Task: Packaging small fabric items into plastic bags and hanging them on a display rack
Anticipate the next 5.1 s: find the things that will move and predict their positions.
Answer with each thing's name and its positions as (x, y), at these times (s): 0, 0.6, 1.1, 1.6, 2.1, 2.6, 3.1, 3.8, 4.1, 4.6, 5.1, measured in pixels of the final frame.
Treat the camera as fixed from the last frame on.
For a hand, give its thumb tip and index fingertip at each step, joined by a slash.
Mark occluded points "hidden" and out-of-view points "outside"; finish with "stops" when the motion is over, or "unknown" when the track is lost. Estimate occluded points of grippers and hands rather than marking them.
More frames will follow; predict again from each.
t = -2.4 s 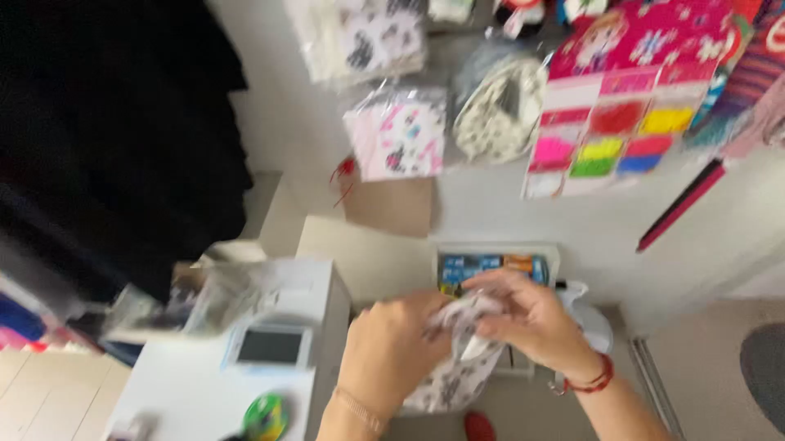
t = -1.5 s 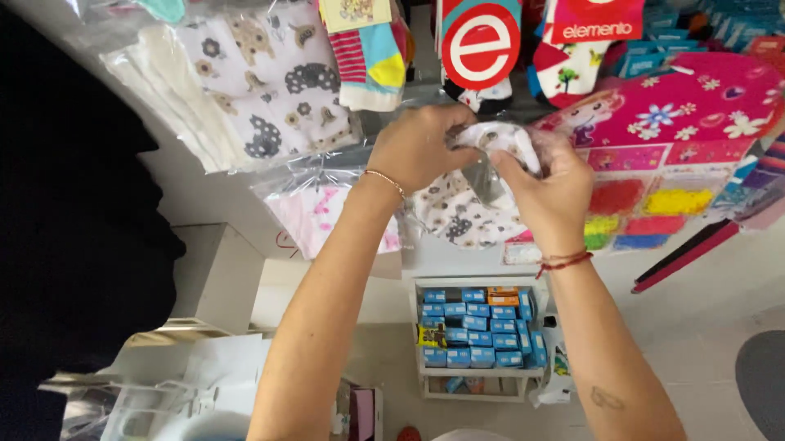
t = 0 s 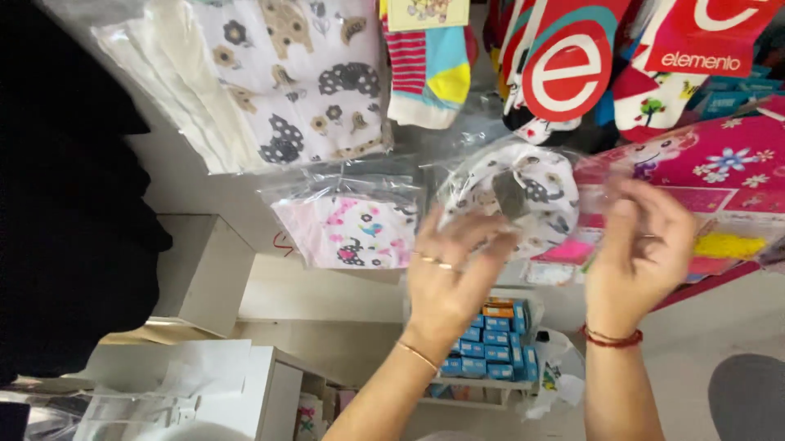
white animal-print bib in clear bag: (509, 202) (511, 205) (518, 208) (527, 213) (527, 213) (527, 213) (495, 212) (500, 180) (503, 178) (503, 178) hidden
pink card of colorful hair elastics: (681, 208) (681, 208) (699, 213) (758, 231) (765, 219) (750, 208) (727, 220) (727, 220) (727, 220) hidden hidden
left hand: (510, 247)/(516, 239) (513, 241)/(548, 221) (507, 255)/(546, 216) (643, 283)/(708, 268) outside outside (555, 250)/(557, 207) (541, 224)/(534, 193) (510, 261)/(502, 229) outside outside
right hand: (629, 201)/(640, 189) outside outside outside outside outside outside (732, 390)/(771, 393) (618, 382)/(625, 373) outside outside

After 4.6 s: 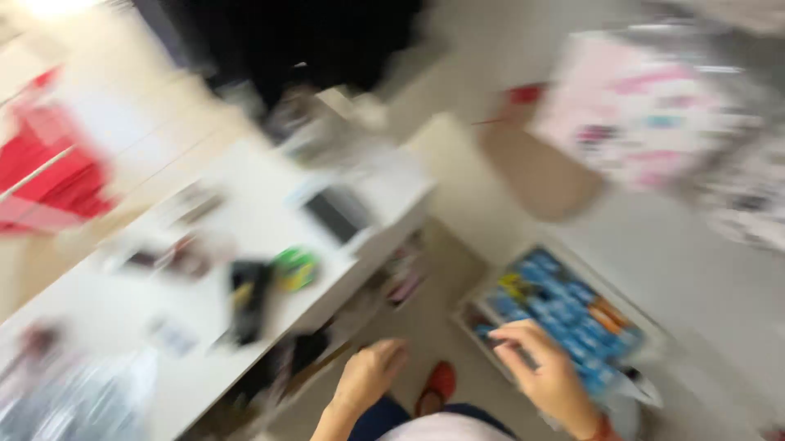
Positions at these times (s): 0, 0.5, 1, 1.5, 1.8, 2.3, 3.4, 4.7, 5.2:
blue animal-print bib in clear bag: (80, 402) (80, 402) (80, 402) (81, 436) outside (54, 440) outside (110, 405) (113, 404)
left hand: (403, 359)/(405, 345) outside outside outside outside outside outside outside/(87, 430) (115, 431)/(95, 423)
right hand: (501, 348)/(492, 339) (230, 435)/(222, 428) (106, 399)/(105, 381) (123, 390)/(130, 379) (20, 424)/(23, 375) outside outside (108, 343)/(102, 338) (109, 347)/(105, 343)

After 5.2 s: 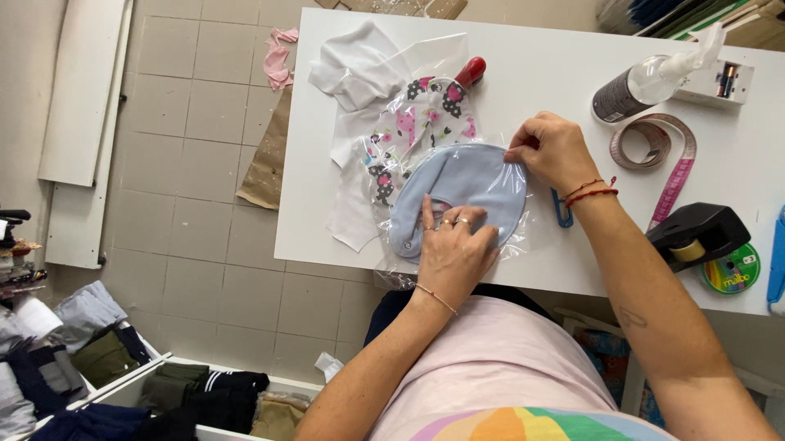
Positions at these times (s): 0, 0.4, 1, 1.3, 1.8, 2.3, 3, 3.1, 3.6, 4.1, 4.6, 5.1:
blue animal-print bib in clear bag: (461, 200) (460, 207) (460, 209) (461, 213) (462, 214) (462, 218) (471, 225) (470, 228) (497, 264) (466, 234) (476, 228) (475, 224)
left hand: (492, 250)/(495, 233) (504, 226)/(501, 178) (510, 202)/(497, 151) (501, 186)/(500, 165) (523, 212)/(528, 195) (532, 257)/(545, 204) (399, 264)/(416, 255) (408, 267)/(420, 260) (418, 178)/(412, 208) (438, 175)/(450, 180) (442, 175)/(445, 180) (437, 211)/(421, 192)
right hand: (507, 153)/(513, 148) (515, 153)/(520, 153) (510, 159)/(517, 131) (515, 150)/(515, 147) (511, 149)/(516, 145) (512, 151)/(518, 144) (476, 293)/(472, 240) (479, 284)/(473, 243) (534, 216)/(522, 206) (460, 173)/(459, 167) (462, 184)/(461, 159) (479, 165)/(483, 151)

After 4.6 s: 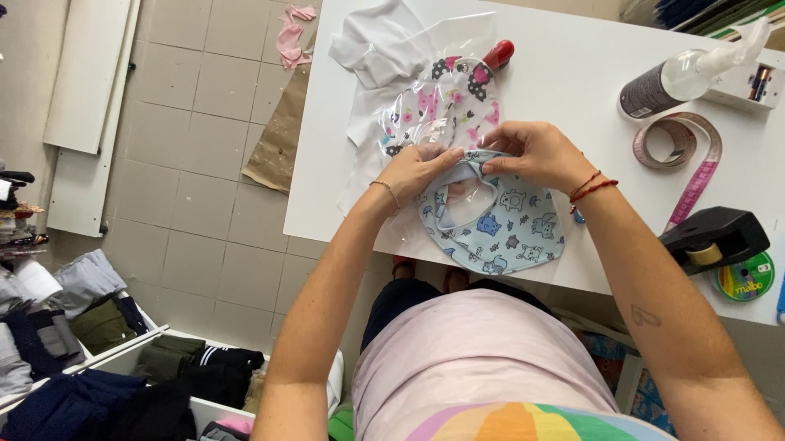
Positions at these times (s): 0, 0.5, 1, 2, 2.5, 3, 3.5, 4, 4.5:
blue animal-print bib in clear bag: (493, 216) (492, 212) (493, 211) (493, 205) (495, 204) (500, 202) (498, 201) (515, 180) outside
blue thread snips: (577, 214) (577, 214) (577, 186) (474, 178) (470, 189) (466, 191) (462, 188) (595, 170) hidden
left hand: (464, 159)/(464, 165) (454, 196)/(438, 176) (448, 191)/(439, 192) (443, 196)/(438, 178) (445, 190)/(435, 175) (446, 195)/(433, 187) (448, 195)/(441, 185) (504, 186)/(497, 174) outside
right hand: (482, 170)/(482, 145) (501, 151)/(506, 137) (570, 195)/(586, 183) (460, 186)/(455, 179) (462, 195)/(465, 199) (459, 196)/(464, 201) (454, 194)/(461, 196) (569, 202)/(610, 170) outside

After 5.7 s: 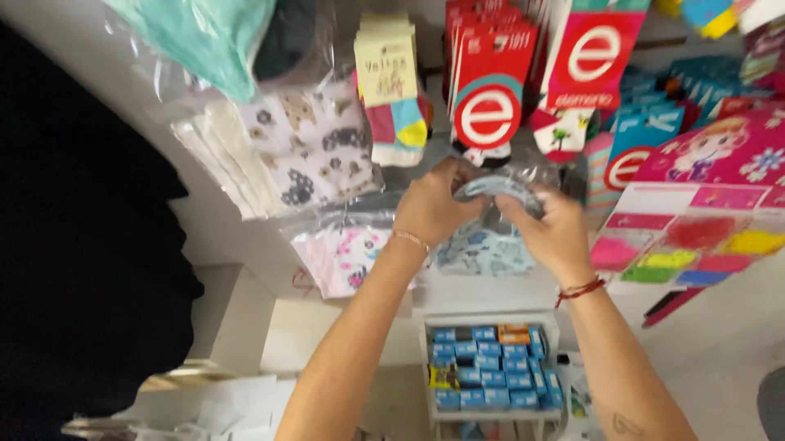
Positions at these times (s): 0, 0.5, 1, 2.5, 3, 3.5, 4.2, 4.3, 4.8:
blue animal-print bib in clear bag: (493, 229) (487, 232) (483, 222) (454, 248) stops
mint green bib in clear bag: (202, 31) (202, 31) (202, 31) (202, 31) (202, 31) (202, 31) outside outside outside
left hand: (488, 202)/(475, 181) (489, 202)/(478, 181) (478, 192)/(469, 165) unknown
right hand: (495, 201)/(511, 207) (501, 200)/(507, 197) (500, 190)/(511, 178) (444, 425)/(448, 417) outside (260, 346)/(258, 326) (233, 7)/outside outside outside

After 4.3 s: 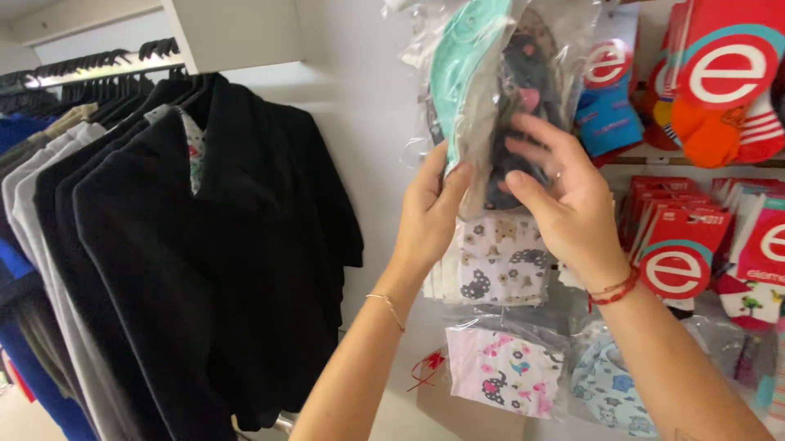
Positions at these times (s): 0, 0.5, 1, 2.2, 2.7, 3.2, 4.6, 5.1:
mint green bib in clear bag: (469, 80) (461, 85) (449, 115) (465, 136) (508, 131) (503, 136) outside outside
left hand: (465, 165)/(470, 135) (453, 169)/(456, 131) (430, 162)/(444, 167) (410, 170)/(450, 156) (470, 154)/(492, 148) (447, 151)/(469, 139) outside unknown
right hand: (511, 175)/(522, 120) (472, 138)/(483, 108) (470, 139)/(467, 117) (483, 170)/(486, 165) (549, 157)/(559, 155) (528, 162)/(536, 157) outside outside

